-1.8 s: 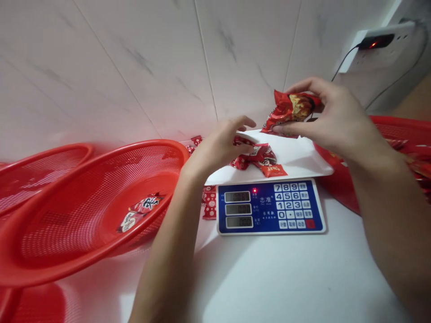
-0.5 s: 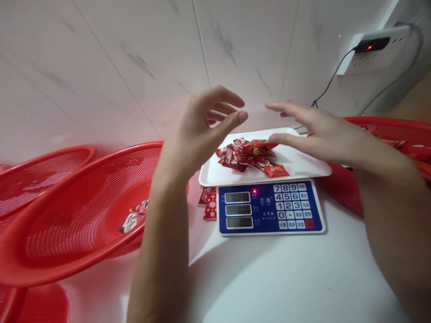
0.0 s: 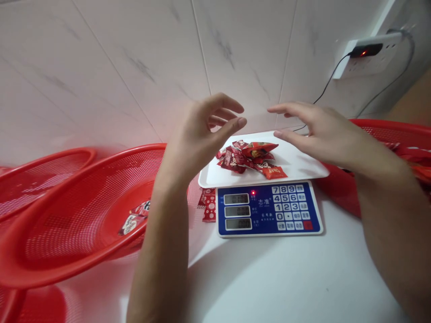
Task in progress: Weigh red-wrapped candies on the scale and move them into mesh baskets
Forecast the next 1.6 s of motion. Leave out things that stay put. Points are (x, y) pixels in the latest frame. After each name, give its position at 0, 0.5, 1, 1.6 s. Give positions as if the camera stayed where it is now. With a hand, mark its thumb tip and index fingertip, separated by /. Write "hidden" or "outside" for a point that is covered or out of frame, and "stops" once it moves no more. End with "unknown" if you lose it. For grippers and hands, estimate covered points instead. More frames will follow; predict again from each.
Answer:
red and gold candy packet: (261, 149) (261, 149) (255, 148) (250, 147)
left hand: (248, 118)/(245, 118) (240, 153)/(235, 118) (246, 183)/(259, 129) (249, 174)/(255, 142)
right hand: (275, 133)/(265, 111) (268, 169)/(259, 129) (253, 174)/(242, 143) (260, 159)/(253, 142)

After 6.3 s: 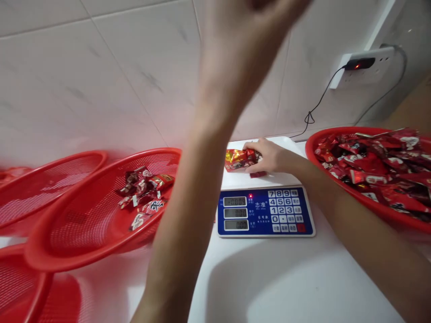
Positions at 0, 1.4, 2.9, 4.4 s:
bunch of red and yellow wrapped candies: (242, 161) (258, 160) (249, 161) (249, 161)
left hand: (296, 21)/(299, 16) (258, 167)/(268, 161) (225, 130)/(232, 124) (224, 128)/(229, 124)
right hand: (246, 171)/(242, 153) (341, 168)/(337, 159) (273, 128)/(272, 115) (339, 169)/(333, 179)

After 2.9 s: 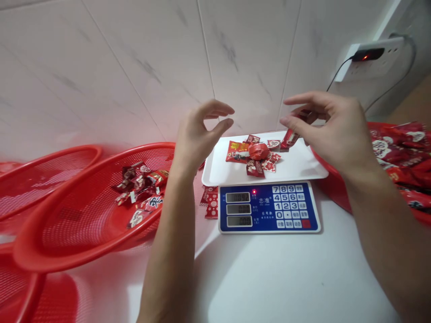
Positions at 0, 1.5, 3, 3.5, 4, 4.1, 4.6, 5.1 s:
bunch of red and yellow wrapped candies: (255, 154) (255, 154) (267, 154) (269, 159) (264, 155) (266, 160) (264, 147) (247, 133)
left hand: (230, 121)/(237, 115) (229, 119)/(235, 115) (273, 174)/(271, 137) (276, 178)/(268, 135) (270, 164)/(271, 148) (269, 162)/(270, 151) (272, 154)/(270, 144) (268, 137)/(250, 139)
right hand: (281, 119)/(280, 105) (345, 164)/(339, 174) (259, 124)/(251, 145) (252, 122)/(260, 130) (253, 126)/(275, 114) (253, 132)/(265, 122) (267, 128)/(283, 117) (272, 155)/(266, 149)

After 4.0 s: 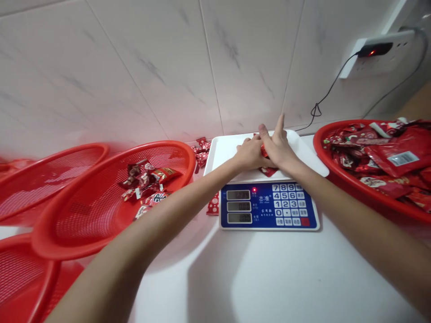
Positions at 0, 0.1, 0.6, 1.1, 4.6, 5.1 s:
bunch of red and yellow wrapped candies: (265, 154) (267, 160) (264, 147) (248, 133) hidden hidden
left hand: (271, 163)/(273, 147) (270, 161)/(271, 150) (273, 153)/(272, 143) (269, 137)/(251, 138) unknown
right hand: (255, 125)/(277, 113) (254, 131)/(267, 121) (268, 128)/(285, 116) (273, 154)/(267, 148) unknown

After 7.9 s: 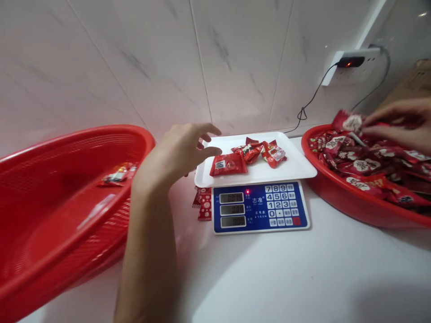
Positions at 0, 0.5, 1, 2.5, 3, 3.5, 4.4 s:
left hand: (214, 149)/(218, 137) (216, 152)/(220, 143) (220, 156)/(223, 145) (232, 163)/(235, 151) (231, 163)/(230, 151) (230, 160)/(229, 151) (224, 158)/(223, 147)

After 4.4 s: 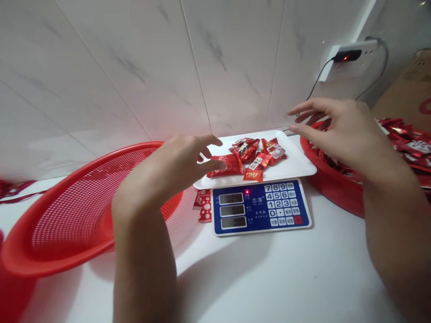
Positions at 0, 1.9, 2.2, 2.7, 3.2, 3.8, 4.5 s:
large red candy packet: (226, 166) (225, 164) (239, 158) (242, 155) (225, 160) stops
left hand: (221, 159)/(220, 148) (233, 181)/(221, 131) (259, 183)/(237, 128) (257, 175)/(251, 136) (218, 133)/(216, 120) (217, 137)/(214, 128) (218, 145)/(216, 134)
right hand: (291, 127)/(287, 117) (254, 178)/(263, 127) (249, 174)/(256, 129) (279, 156)/(273, 140) (323, 157)/(337, 155) (337, 133)/(343, 133) (279, 141)/(282, 125)

